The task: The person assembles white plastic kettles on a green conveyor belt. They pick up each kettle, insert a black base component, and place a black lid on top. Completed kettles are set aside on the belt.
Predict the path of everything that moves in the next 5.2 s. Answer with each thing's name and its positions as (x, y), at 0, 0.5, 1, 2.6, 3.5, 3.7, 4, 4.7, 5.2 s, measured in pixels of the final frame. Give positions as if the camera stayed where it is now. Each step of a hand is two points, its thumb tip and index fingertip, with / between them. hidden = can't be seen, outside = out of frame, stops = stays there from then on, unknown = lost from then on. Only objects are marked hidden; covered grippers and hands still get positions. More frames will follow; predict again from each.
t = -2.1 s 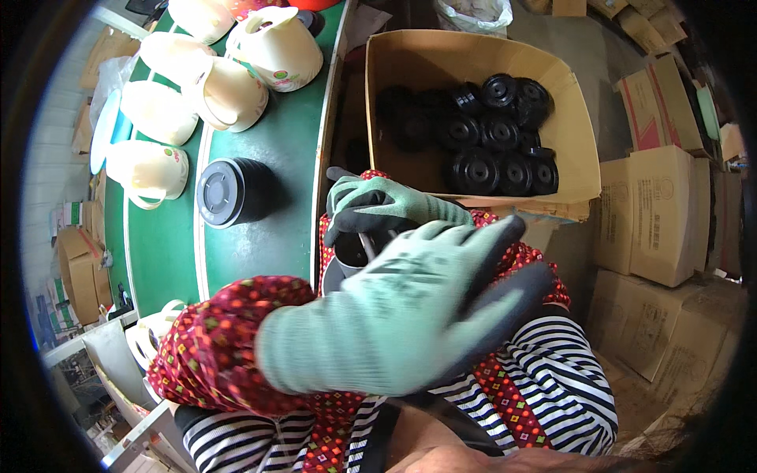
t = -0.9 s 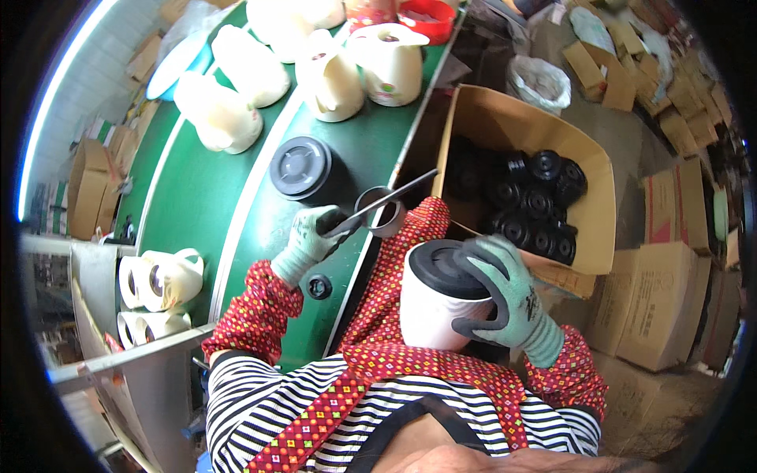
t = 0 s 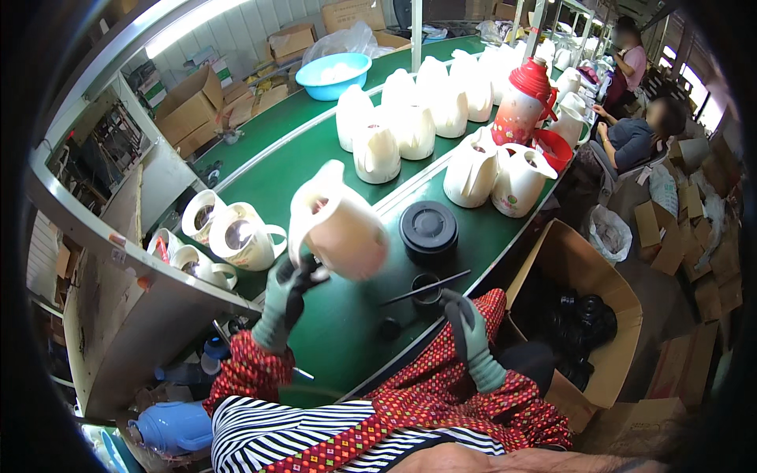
white plastic kettle: (341, 225) (313, 143) (323, 138) stops
white plastic kettle: (246, 238) (246, 238) (243, 235) (377, 325) (413, 327) (432, 337) (464, 348) stops
round black kettle base: (428, 226) (428, 226) (428, 226) (427, 226) (469, 322) (493, 342) (514, 355) (520, 361) (515, 369)
left hand: (309, 259)/(316, 252) (311, 153)/(307, 159) (275, 250)/(244, 226) (384, 310)/(399, 297) (408, 326)/(419, 305) (427, 335)/(436, 311) (430, 320)/(431, 289) (440, 309)/(446, 289) (440, 332)/(444, 314)
right hand: (449, 308)/(447, 293) (432, 342)/(435, 324) (434, 338)/(435, 320) (419, 262)/(421, 233) (457, 357)/(485, 288) (482, 372)/(510, 309) (527, 331)/(504, 311) (543, 365)/(533, 319) (526, 368)/(545, 323)

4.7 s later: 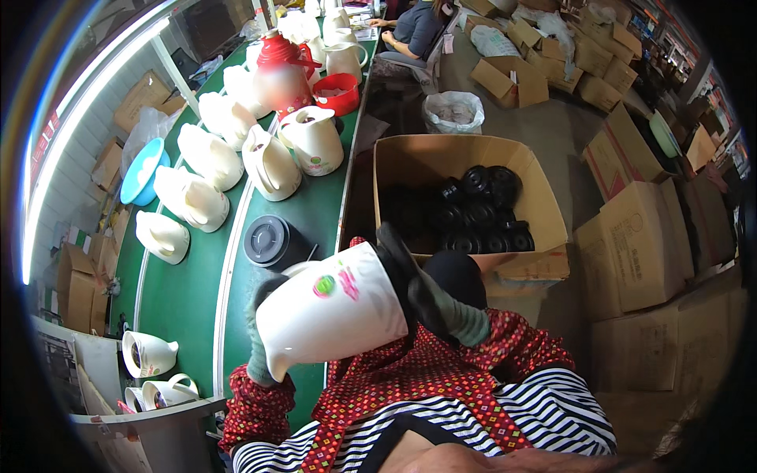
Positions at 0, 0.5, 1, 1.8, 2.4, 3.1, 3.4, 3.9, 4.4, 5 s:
white plastic kettle: (331, 307) (339, 310) (332, 316) (340, 303) (344, 294) (349, 291) (358, 292) (401, 323) (382, 265) (388, 275)
metal socket wrench with rod handle: (295, 280) (295, 280) (295, 280) (295, 280) (295, 280) (295, 280) (295, 280) (299, 281) (353, 254) (389, 245)
round black kettle base: (397, 281) (400, 291) (394, 294) (413, 281) hidden hidden hidden (391, 285) stops
left hand: (286, 297)/(284, 277) (311, 310)/(307, 294) (292, 312)/(291, 295) (301, 301)/(298, 282) (340, 343)/(340, 284) (357, 332)/(347, 293) (377, 335)/(350, 302) (296, 308)/(285, 275) (330, 272)/(330, 239) (475, 267)/(473, 245)
right hand: (401, 274)/(369, 242) (392, 288)/(382, 238) (387, 282)/(365, 262) (395, 278)/(387, 247) (387, 333)/(356, 291) (390, 309)/(372, 254) (400, 266)/(391, 255) (382, 290)/(398, 275) (373, 237)/(358, 212) (378, 245)/(363, 254)

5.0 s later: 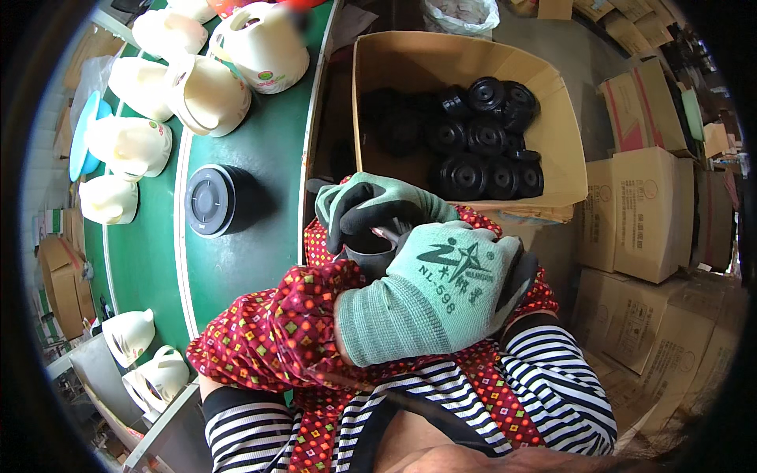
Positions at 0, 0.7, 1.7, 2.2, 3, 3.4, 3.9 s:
white plastic kettle: (374, 323) (380, 322) (368, 268) (142, 240) (140, 200) stops
white plastic kettle: (129, 336) (129, 336) (129, 336) (129, 336) (126, 332) (129, 332) (275, 326)
metal socket wrench with rod handle: (371, 245) (370, 253) (259, 249) stops
round black kettle base: (369, 267) (365, 296) hidden hidden hidden hidden hidden
left hand: (498, 293)/(499, 247) (304, 198)/(320, 179) (266, 299)/(233, 272) (153, 283)/(156, 266) (133, 315)/(123, 325) (160, 333)/(143, 330) (220, 356)/(173, 321)
right hand: (354, 238)/(333, 243) (400, 277)/(396, 213) (403, 215)/(404, 213) (307, 236)/(296, 229) (315, 259)/(309, 255) (236, 283)/(226, 235) (308, 293)/(292, 264)

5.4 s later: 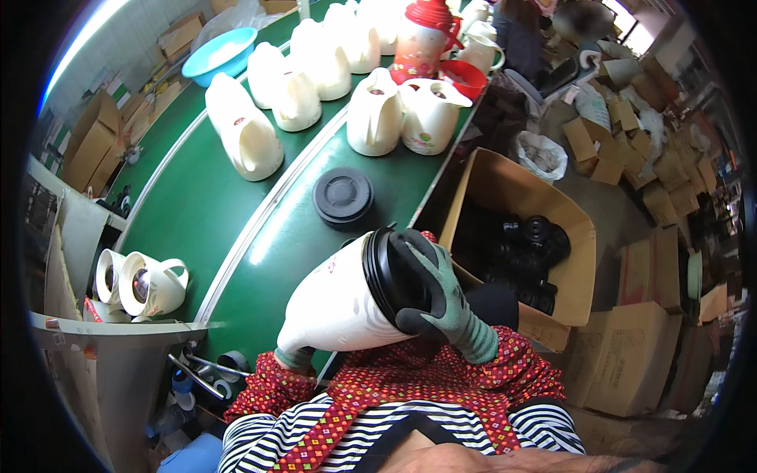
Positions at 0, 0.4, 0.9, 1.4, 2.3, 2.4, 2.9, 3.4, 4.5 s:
white plastic kettle: (343, 299) (418, 315) (459, 324) (460, 324) (442, 321) (436, 322) (459, 330) (445, 330) (449, 340)
round black kettle base: (395, 279) (463, 297) (485, 305) (483, 308) (473, 323) hidden hidden hidden hidden
left hand: (348, 298)/(356, 270) (343, 278)/(337, 249) (368, 280)/(367, 254) (376, 285)/(379, 251) (396, 287)/(409, 253) (394, 288)/(406, 260) (411, 372)/(448, 314) (414, 373)/(440, 331) (414, 364)/(427, 288)
right hand: (392, 323)/(398, 240) (464, 264)/(430, 252) (490, 271)/(440, 261) (478, 280)/(453, 252) (452, 298)/(445, 277) (454, 297)/(447, 278) (448, 367)/(450, 318) (445, 370)/(442, 335) (458, 329)/(455, 282)

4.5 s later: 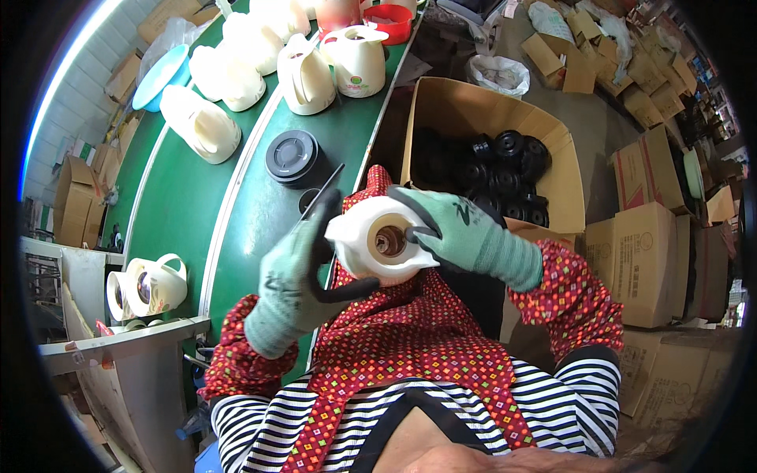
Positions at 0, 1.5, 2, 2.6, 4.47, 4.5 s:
white plastic kettle: (381, 241) (373, 261) (377, 248) (426, 271) (430, 239) (428, 239)
metal socket wrench with rod handle: (312, 201) (312, 201) (312, 201) (312, 201) (427, 201) (424, 206)
left hand: (371, 283)/(345, 195) (366, 239)/(387, 183) (354, 250)/(347, 199) (363, 289)/(359, 235) (379, 155)/(379, 134) (381, 155)/(385, 128)
right hand: (411, 239)/(392, 192) (368, 241)/(391, 217) (399, 200)/(392, 206) (431, 215)/(440, 213) (448, 216)/(442, 169) (447, 218)/(440, 171)

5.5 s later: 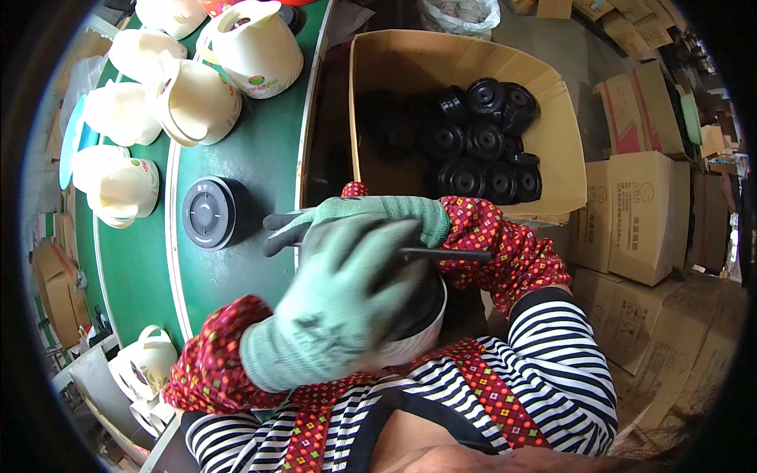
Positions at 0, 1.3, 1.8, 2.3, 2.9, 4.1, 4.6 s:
white plastic kettle: (410, 331) (377, 327) (387, 276) (263, 314) (140, 291) (199, 302) (211, 307)
metal socket wrench with rod handle: (414, 254) (266, 236) (234, 285) stops
round black kettle base: (423, 302) (376, 286) hidden hidden hidden hidden hidden
left hand: (403, 305)/(418, 259) (237, 257)/(259, 278) (274, 314)/(244, 283) (274, 394)/(260, 374) (173, 325)/(162, 320) (220, 343)/(200, 330) (198, 297)/(187, 291)
right hand: (307, 271)/(294, 276) (375, 265)/(349, 216) (434, 199)/(418, 197) (290, 251)/(269, 245) (270, 285)/(257, 272) (195, 289)/(176, 257) (200, 284)/(195, 254)

